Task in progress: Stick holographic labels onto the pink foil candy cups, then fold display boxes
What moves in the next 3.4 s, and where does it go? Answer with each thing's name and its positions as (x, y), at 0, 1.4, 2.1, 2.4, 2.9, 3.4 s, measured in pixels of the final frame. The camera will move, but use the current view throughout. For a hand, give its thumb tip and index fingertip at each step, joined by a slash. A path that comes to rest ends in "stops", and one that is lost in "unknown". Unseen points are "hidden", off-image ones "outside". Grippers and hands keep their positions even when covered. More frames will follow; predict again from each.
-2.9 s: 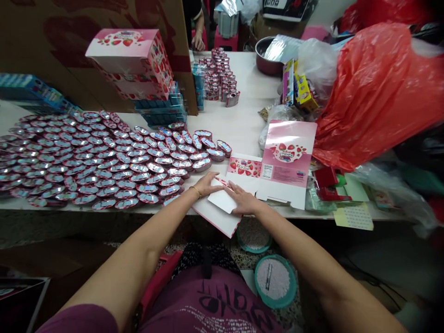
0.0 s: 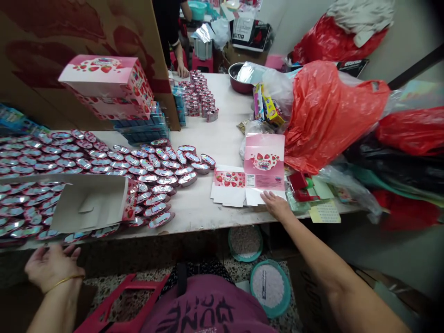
pink strawberry display box: (258, 174) (176, 242) (234, 228) (210, 218) (202, 215) (209, 214)
left hand: (65, 238)/(58, 241) (87, 288)/(121, 237) (183, 231)/(184, 230) (182, 230)/(182, 232) (191, 234)/(189, 222) (208, 234)/(209, 211)
right hand: (266, 205)/(259, 196) (251, 183)/(259, 195) (259, 226)/(255, 225) (241, 243)/(233, 241) (211, 241)/(204, 223) (224, 219)/(215, 207)

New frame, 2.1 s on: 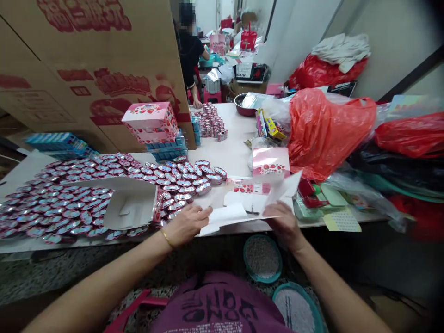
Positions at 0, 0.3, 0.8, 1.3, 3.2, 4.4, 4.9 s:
pink strawberry display box: (243, 211) (224, 211) (218, 211) (223, 211) (222, 209) (225, 210) (225, 218)
left hand: (204, 220)/(204, 221) (201, 227)/(200, 230) (209, 233)/(206, 223) (223, 235)/(223, 214) (209, 217)/(200, 211) (211, 218)/(202, 210) (199, 216)/(201, 213)
right hand: (266, 217)/(262, 217) (252, 238)/(245, 237) (226, 238)/(219, 221) (237, 217)/(228, 207) (233, 216)/(224, 208) (228, 203)/(225, 200) (228, 209)/(227, 209)

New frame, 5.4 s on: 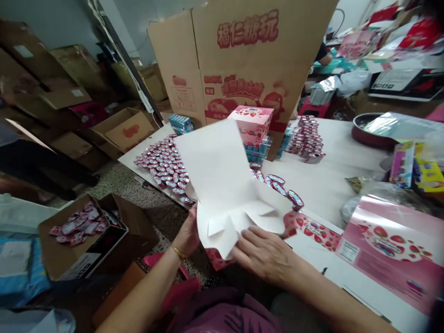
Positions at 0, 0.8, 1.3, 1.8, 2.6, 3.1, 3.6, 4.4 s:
pink strawberry display box: (232, 213) (202, 188) (192, 180) stops
pink strawberry display box: (382, 259) (382, 259) (382, 259) (396, 250) (335, 250) (316, 250) (297, 194) (305, 209)
right hand: (240, 254)/(233, 256) (296, 252)/(295, 245) (293, 244)/(300, 230) (400, 216)/(392, 227) outside/(411, 263) (402, 240)/(403, 266) (437, 218)/(396, 209) outside/(438, 221)

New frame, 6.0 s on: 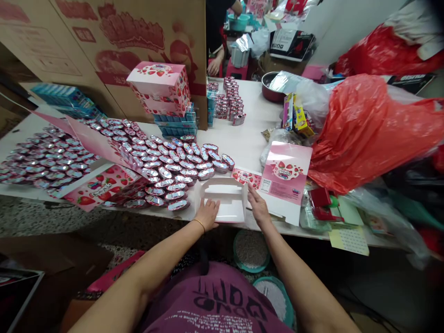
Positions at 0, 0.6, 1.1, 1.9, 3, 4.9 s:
pink strawberry display box: (223, 201) (221, 201) (221, 199) (218, 205) (218, 208) hidden
left hand: (217, 225)/(220, 202) (217, 219)/(214, 197) (220, 201)/(217, 190) (208, 195)/(202, 184) (210, 202)/(212, 189) unknown
right hand: (247, 195)/(249, 181) (233, 189)/(239, 182) (235, 188)/(237, 187) (235, 193)/(233, 190) (222, 206)/(220, 187) (210, 204)/(201, 192)

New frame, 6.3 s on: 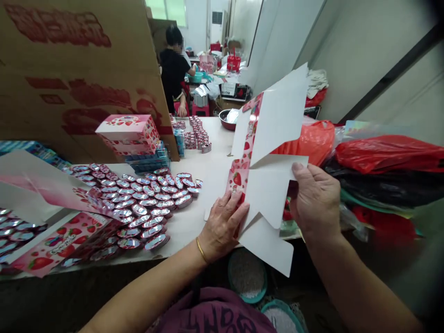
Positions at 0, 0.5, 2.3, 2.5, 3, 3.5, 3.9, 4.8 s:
pink strawberry display box: (264, 171) (207, 184) (200, 221) (200, 225) (208, 227) (210, 225) (209, 226) (207, 229)
left hand: (245, 235)/(246, 207) (170, 215)/(172, 204) unknown
right hand: (301, 167)/(287, 167) (234, 188)/(238, 168) (227, 245)/(223, 245) (223, 246)/(220, 240) (218, 246)/(218, 232) (226, 224)/(232, 207) (221, 218)/(225, 209) (223, 217)/(219, 211)

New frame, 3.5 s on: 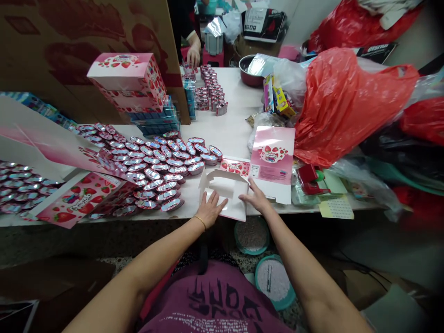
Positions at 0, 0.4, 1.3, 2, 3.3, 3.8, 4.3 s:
pink strawberry display box: (225, 193) (224, 194) (222, 196) (221, 200) (218, 204) (217, 206) (233, 200)
left hand: (216, 210)/(227, 199) (213, 209)/(211, 190) (210, 183)/(210, 171) (217, 180)/(217, 179) (212, 198)/(218, 177) unknown
right hand: (244, 193)/(251, 176) (238, 188)/(242, 178) (240, 186)/(235, 180) (233, 187)/(223, 178) (221, 196)/(221, 179) (213, 197)/(212, 179) (233, 184)/(230, 177)

